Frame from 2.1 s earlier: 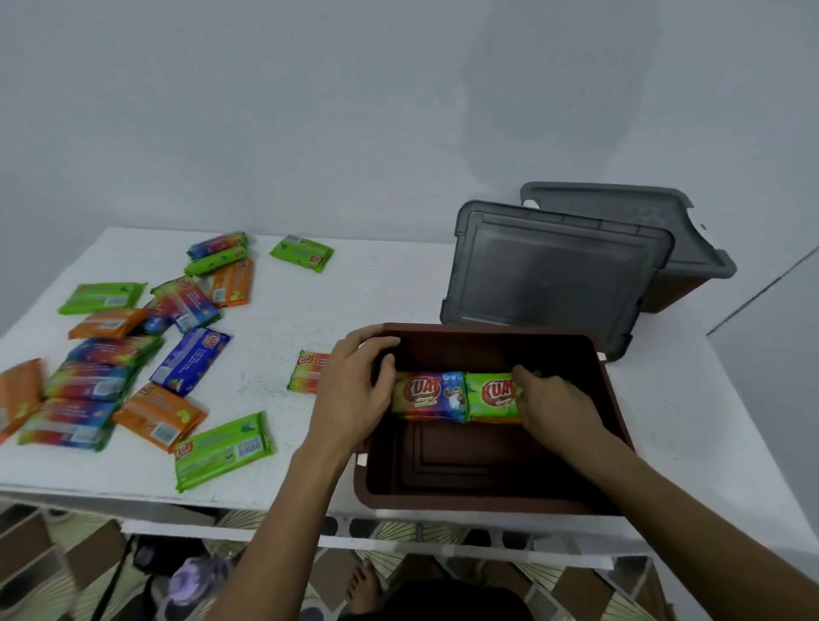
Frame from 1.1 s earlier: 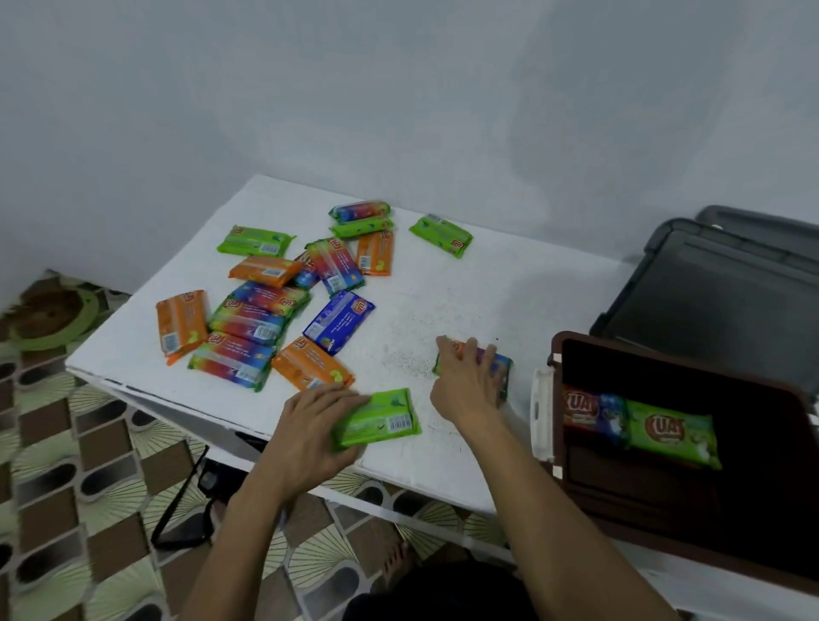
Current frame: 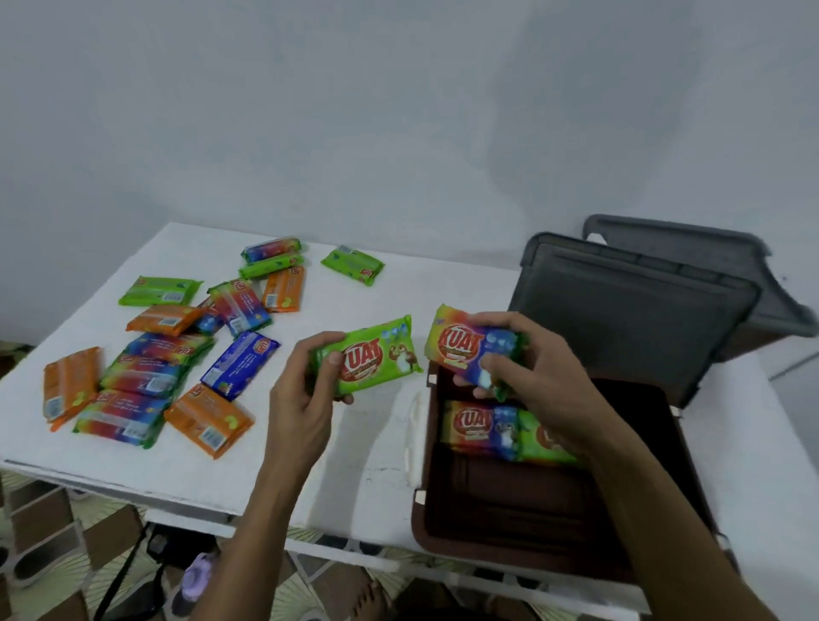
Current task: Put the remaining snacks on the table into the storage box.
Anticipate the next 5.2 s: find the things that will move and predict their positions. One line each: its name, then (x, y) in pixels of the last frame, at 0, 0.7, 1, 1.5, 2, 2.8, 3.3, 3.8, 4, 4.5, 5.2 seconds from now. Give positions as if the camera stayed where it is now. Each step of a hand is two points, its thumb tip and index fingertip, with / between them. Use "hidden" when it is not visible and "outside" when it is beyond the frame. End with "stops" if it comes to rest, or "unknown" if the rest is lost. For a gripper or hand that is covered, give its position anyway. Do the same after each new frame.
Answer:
green snack packet: (367, 357) (448, 370) (463, 373) (575, 420) (555, 433) hidden hidden (567, 436) stops
rainbow snack packet: (473, 348) (481, 417) (481, 423) (481, 423) (481, 423) (481, 423) (481, 423) (481, 423) (481, 423) hidden hidden
blue snack packet: (241, 364) (241, 364) (241, 364) (241, 364) (241, 364) (253, 347) (256, 332) (377, 338) (424, 358) (440, 372) (583, 411)
green snack packet: (352, 265) (352, 265) (352, 265) (352, 265) (352, 265) (340, 260) (359, 265) (479, 320) (532, 378) (482, 415) (477, 419)
left hand: (332, 354)/(343, 339) (423, 373)/(426, 353) (436, 371)/(443, 352) (473, 395)/(471, 365) (447, 391)/(448, 364) (268, 350)/(244, 323) (272, 339)/(252, 290) (362, 365)/(348, 318) (413, 392)/(392, 345) (420, 399)/(411, 351) (466, 416)/(474, 379)
right hand: (482, 359)/(469, 326) (517, 428)/(496, 410) (540, 400)/(532, 388) (607, 429)/(595, 420) (561, 390)/(561, 379) (340, 272)/(342, 247) (348, 267)/(346, 243) (504, 329)/(491, 304) (566, 394)/(546, 366) (509, 437)/(494, 405) (615, 421)/(609, 403)

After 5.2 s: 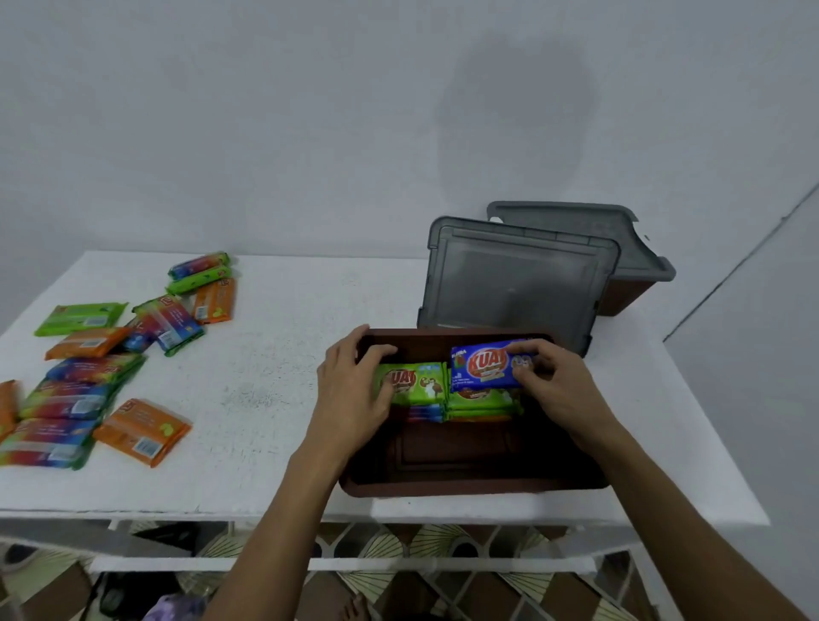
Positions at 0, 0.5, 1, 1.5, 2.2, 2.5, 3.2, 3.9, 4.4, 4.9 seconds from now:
blue snack packet: (493, 364) (472, 379) (491, 379) (491, 379) (491, 379) (491, 379) (491, 379) (491, 379) hidden hidden
orange snack packet: (142, 431) (142, 431) (142, 431) (150, 427) (206, 385) (335, 337) (405, 374) stops
rainbow snack packet: (46, 443) (46, 443) (46, 443) (58, 443) (102, 391) (218, 357) (360, 346) (487, 354) (475, 372) (471, 369)
left hand: (388, 381)/(392, 348) (360, 390)/(365, 370) (93, 448)/(97, 425) (30, 463)/(56, 430) (87, 407)/(96, 384) (194, 364)/(198, 345) (348, 364)/(333, 334) (391, 362)/(392, 338) (388, 370)/(389, 350) (212, 346)/(218, 334)
right hand: (512, 363)/(507, 350) (476, 380)/(484, 354) (178, 410)/(182, 376) (145, 458)/(126, 437) (202, 383)/(192, 364) (346, 335)/(334, 323) (427, 371)/(419, 358) (511, 348)/(503, 339) (485, 368)/(487, 349) (282, 282)/(276, 264)

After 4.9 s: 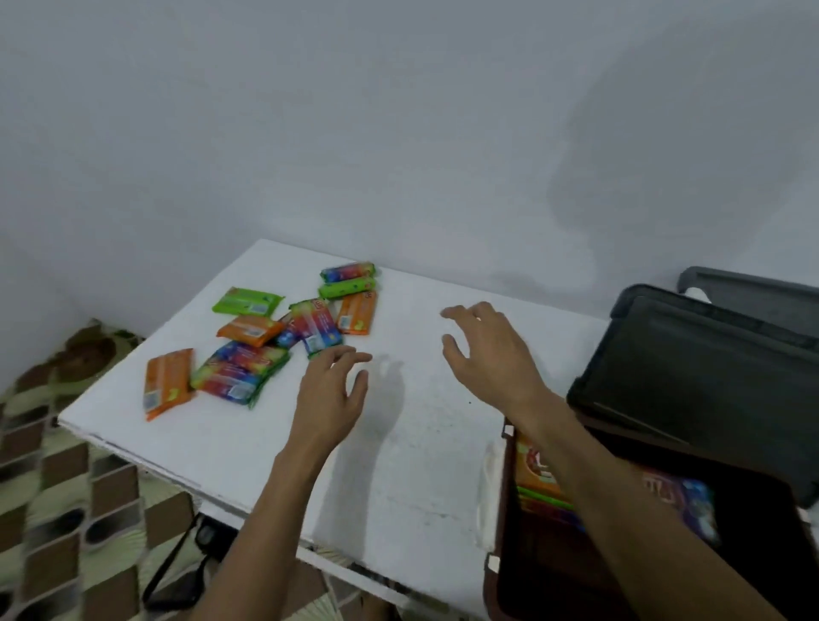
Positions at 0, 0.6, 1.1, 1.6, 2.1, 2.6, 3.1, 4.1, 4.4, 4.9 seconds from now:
orange snack packet: (251, 330) (264, 332) (259, 303) (414, 355) (519, 427) (520, 430) (578, 471) (654, 582) (641, 576) (633, 580)
rainbow snack packet: (316, 325) (310, 320) (335, 308) (507, 363) (597, 556) (551, 544) (549, 552) stops
left hand: (361, 373)/(367, 361) (272, 342)/(267, 321) (249, 303)/(258, 277) (387, 336)/(385, 304) (495, 429)/(500, 404) (496, 431)/(503, 403) (561, 434)/(549, 389) (542, 468)/(554, 450) (539, 466)/(551, 449) (415, 406)/(422, 390)
right hand: (449, 331)/(445, 306) (302, 349)/(296, 331) (342, 306)/(327, 289) (528, 364)/(518, 339) (636, 577)/(612, 535) (582, 571)/(572, 544) (642, 483)/(650, 448) (690, 605)/(676, 585) (676, 594)/(661, 580) (499, 378)/(492, 371)

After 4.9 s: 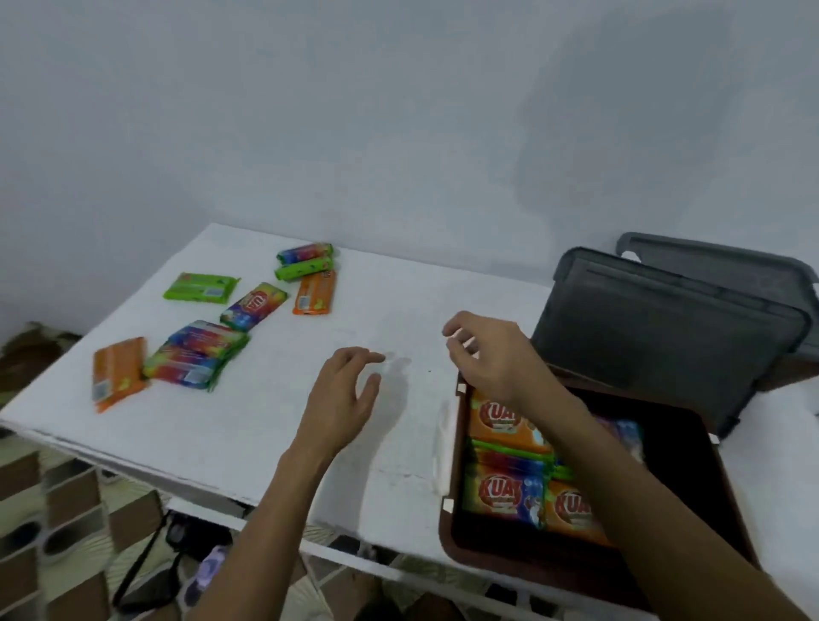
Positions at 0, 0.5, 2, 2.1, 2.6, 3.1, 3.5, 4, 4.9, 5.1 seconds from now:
rainbow snack packet: (255, 306) (260, 302) (469, 414) (469, 415) (484, 420) (619, 512) (590, 511) stops
orange snack packet: (315, 292) (311, 290) (553, 488) (530, 495) (512, 499) stops
green snack packet: (305, 269) (305, 269) (305, 269) (305, 269) (305, 269) (305, 269) (305, 269) (305, 269) (300, 275) (326, 270)
left hand: (375, 375)/(382, 359) (260, 319)/(246, 298) (456, 406)/(451, 373) (460, 407)/(451, 373) (476, 414)/(463, 376) (513, 443)/(514, 415) (499, 442)/(500, 416) (399, 395)/(409, 377) (241, 344)/(210, 317) (241, 335)/(215, 311)
right hand: (450, 339)/(444, 334) (306, 307)/(290, 294) (595, 506)/(564, 474) (559, 515)/(535, 487) (555, 456)/(557, 462) (658, 520)/(646, 501) (619, 523)/(615, 496) (486, 363)/(486, 358) (277, 287)/(285, 268) (302, 283)/(290, 270)

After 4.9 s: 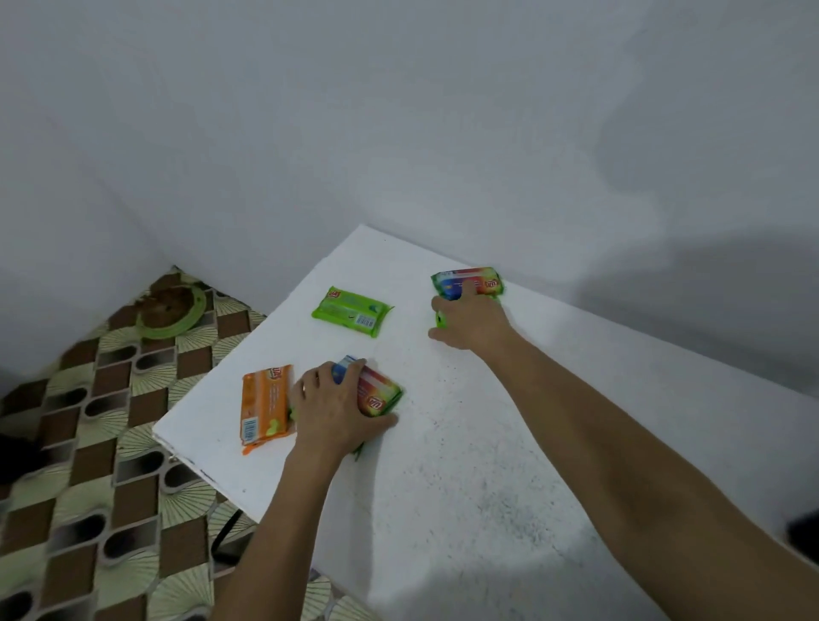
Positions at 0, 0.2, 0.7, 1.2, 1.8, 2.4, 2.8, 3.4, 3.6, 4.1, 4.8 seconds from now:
rainbow snack packet: (369, 385) (376, 389) (458, 433) outside outside outside outside outside stops
green snack packet: (458, 314) (493, 315) (583, 344) outside outside outside stops
green snack packet: (352, 311) (352, 311) (352, 311) (352, 311) (352, 311) (352, 311) (352, 311) (352, 311) (352, 311) (355, 310) (383, 302)
rainbow snack packet: (467, 282) (467, 282) (467, 282) (467, 282) (467, 282) (467, 282) (467, 282) (467, 282) (467, 282) (457, 285) (491, 276)
left hand: (398, 411)/(360, 358) (403, 405)/(369, 356) (437, 412)/(420, 378) outside/(730, 552) outside outside outside outside/(746, 585) (540, 446)/(543, 421) (363, 336)/(359, 301) (362, 314)/(375, 287)
right hand: (434, 329)/(442, 302) (464, 330)/(450, 308) (601, 359)/(588, 353) outside outside outside outside outside (683, 434)/(677, 390) (452, 289)/(458, 262) (498, 274)/(487, 249)

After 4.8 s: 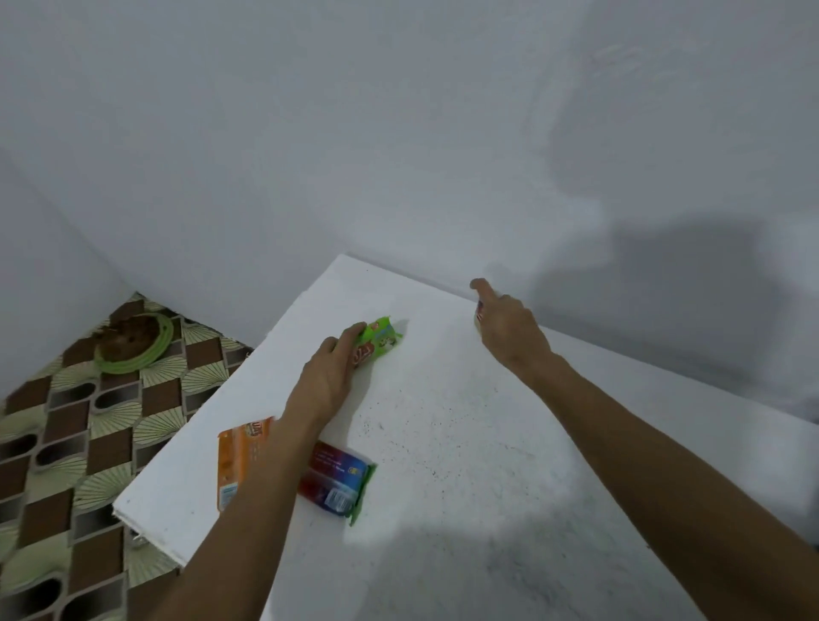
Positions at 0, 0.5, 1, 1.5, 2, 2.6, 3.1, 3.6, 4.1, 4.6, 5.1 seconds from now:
green snack packet: (371, 343) (550, 435) outside outside outside outside outside stops
rainbow snack packet: (481, 309) (686, 451) outside outside outside stops
orange snack packet: (243, 458) (243, 458) (243, 458) (243, 458) (243, 458) (243, 458) (243, 458) (246, 454) (269, 447) (450, 508) outside
rainbow snack packet: (331, 478) (331, 478) (331, 478) (331, 478) (331, 478) (331, 478) (331, 478) (331, 478) (332, 477) outside outside
left hand: (349, 357)/(361, 327) (507, 427)/(533, 418) outside outside outside outside outside (268, 517)/(235, 483) (282, 493)/(238, 450) (490, 601)/(451, 525) outside
right hand: (490, 309)/(477, 283) (738, 453)/(715, 430) outside outside outside outside outside (350, 540)/(351, 481) (351, 509)/(342, 471) outside outside

